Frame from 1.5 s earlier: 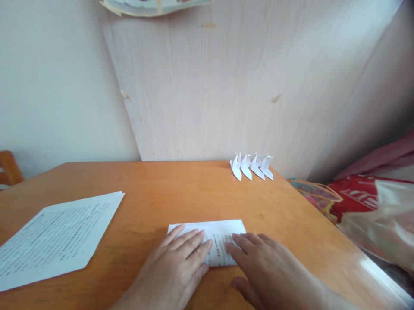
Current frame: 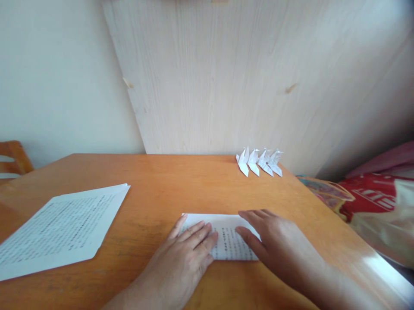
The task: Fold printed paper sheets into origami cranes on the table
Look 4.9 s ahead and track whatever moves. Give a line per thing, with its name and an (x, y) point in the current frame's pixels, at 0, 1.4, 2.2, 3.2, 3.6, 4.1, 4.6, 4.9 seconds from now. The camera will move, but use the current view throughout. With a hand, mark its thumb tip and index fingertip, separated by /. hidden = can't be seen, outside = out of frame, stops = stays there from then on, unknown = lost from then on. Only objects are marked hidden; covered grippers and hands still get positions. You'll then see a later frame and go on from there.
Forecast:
folded printed paper sheet: (220, 237) (220, 246) (225, 252) (211, 224) (217, 246) (222, 283) stops
left hand: (210, 256)/(222, 235) (194, 225)/(190, 202) (191, 234)/(193, 209) (178, 217)/(182, 217) (170, 256)/(179, 259) outside outside outside
right hand: (244, 228)/(241, 221) (242, 234)/(241, 228) (245, 229)/(253, 235) (248, 214)/(241, 213) (259, 261)/(252, 256) outside outside outside

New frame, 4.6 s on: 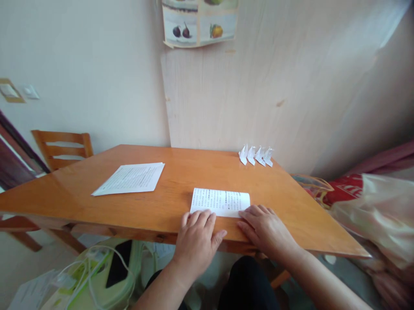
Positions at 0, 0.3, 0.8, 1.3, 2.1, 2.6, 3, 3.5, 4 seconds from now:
left hand: (224, 232)/(219, 217) (225, 237)/(217, 217) (225, 236)/(217, 217) (226, 237)/(218, 218) (182, 220)/(192, 213) (182, 220)/(192, 213) (181, 219)/(191, 212) (201, 207)/(210, 208) (218, 209)/(214, 207)
right hand: (241, 223)/(243, 224) (241, 222)/(241, 222) (238, 219)/(239, 218) (216, 209)/(212, 206) (214, 209)/(211, 206) (212, 209)/(210, 204) (212, 208)/(210, 204) (214, 205)/(214, 208) (232, 197)/(222, 195)

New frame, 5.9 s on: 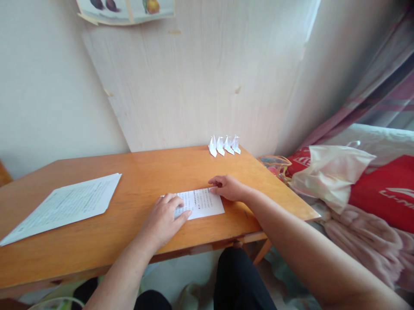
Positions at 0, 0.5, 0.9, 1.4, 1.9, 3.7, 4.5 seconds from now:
left hand: (189, 211)/(184, 209) (188, 211)/(183, 209) (189, 212)/(184, 209) (189, 212)/(183, 210) (188, 213)/(187, 197) (209, 208)/(199, 193) (177, 200)/(167, 191)
right hand: (212, 190)/(208, 184) (212, 191)/(209, 184) (213, 190)/(209, 184) (206, 193)/(199, 186) (191, 217)/(191, 201) (192, 231)/(184, 203) (184, 236)/(193, 199)

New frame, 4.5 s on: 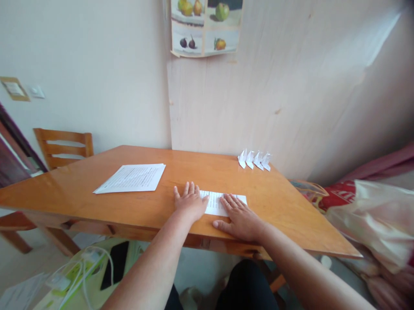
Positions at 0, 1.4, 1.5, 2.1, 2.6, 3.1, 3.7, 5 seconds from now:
left hand: (209, 196)/(200, 186) (215, 203)/(212, 191) (215, 203)/(211, 191) (216, 203)/(210, 191) (217, 203)/(214, 191) stops
right hand: (214, 226)/(222, 199) (208, 206)/(211, 193) (210, 207)/(213, 194) (224, 206)/(229, 195) (238, 201)/(240, 196) (272, 180)/(245, 181) (210, 200)/(212, 198) (234, 195)/(233, 196)

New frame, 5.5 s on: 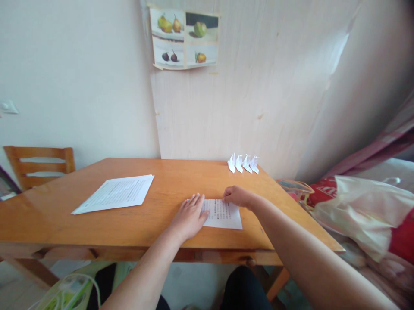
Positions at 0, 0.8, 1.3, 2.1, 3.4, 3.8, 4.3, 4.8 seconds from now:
folded printed paper sheet: (215, 214) (215, 210) (219, 217) (206, 214) (224, 214) (224, 210) (216, 214) (216, 216)
left hand: (208, 211)/(204, 197) (207, 199)/(207, 202) (212, 201)/(211, 207) (196, 200)/(195, 207) (192, 205)/(193, 209) (186, 196)/(187, 199) (209, 204)/(206, 209) (206, 204)/(203, 210)
right hand: (225, 201)/(225, 202) (234, 198)/(233, 201) (224, 202)/(222, 203) (253, 199)/(251, 202) (235, 201)/(235, 206) (238, 198)/(237, 202) (243, 195)/(243, 199) (247, 191)/(240, 201)

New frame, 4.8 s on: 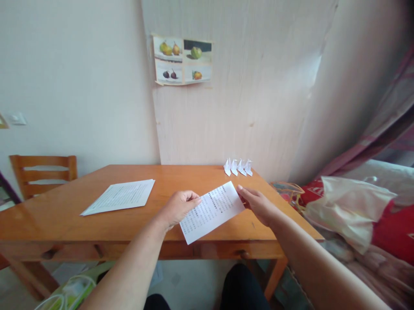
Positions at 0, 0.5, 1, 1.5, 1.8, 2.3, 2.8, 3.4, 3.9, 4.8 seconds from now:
folded printed paper sheet: (212, 212) (213, 214) (213, 223) (217, 229) (219, 233) (206, 240) (213, 254) (228, 232) (220, 228) (208, 225)
left hand: (203, 200)/(200, 206) (201, 199)/(201, 206) (213, 205)/(211, 211) (215, 212)/(214, 217) (212, 219)/(211, 227) (195, 226)/(197, 234) (207, 238)/(206, 247) (168, 233)/(170, 239) (195, 229)/(203, 225) (194, 227)/(201, 222)
right hand: (238, 189)/(233, 198) (232, 200)/(230, 203) (227, 202)/(223, 196) (225, 212)/(223, 214) (229, 220)/(227, 223) (252, 216)/(249, 218) (217, 240)/(217, 243) (240, 222)/(239, 228) (236, 215)/(237, 224) (228, 211)/(226, 208)

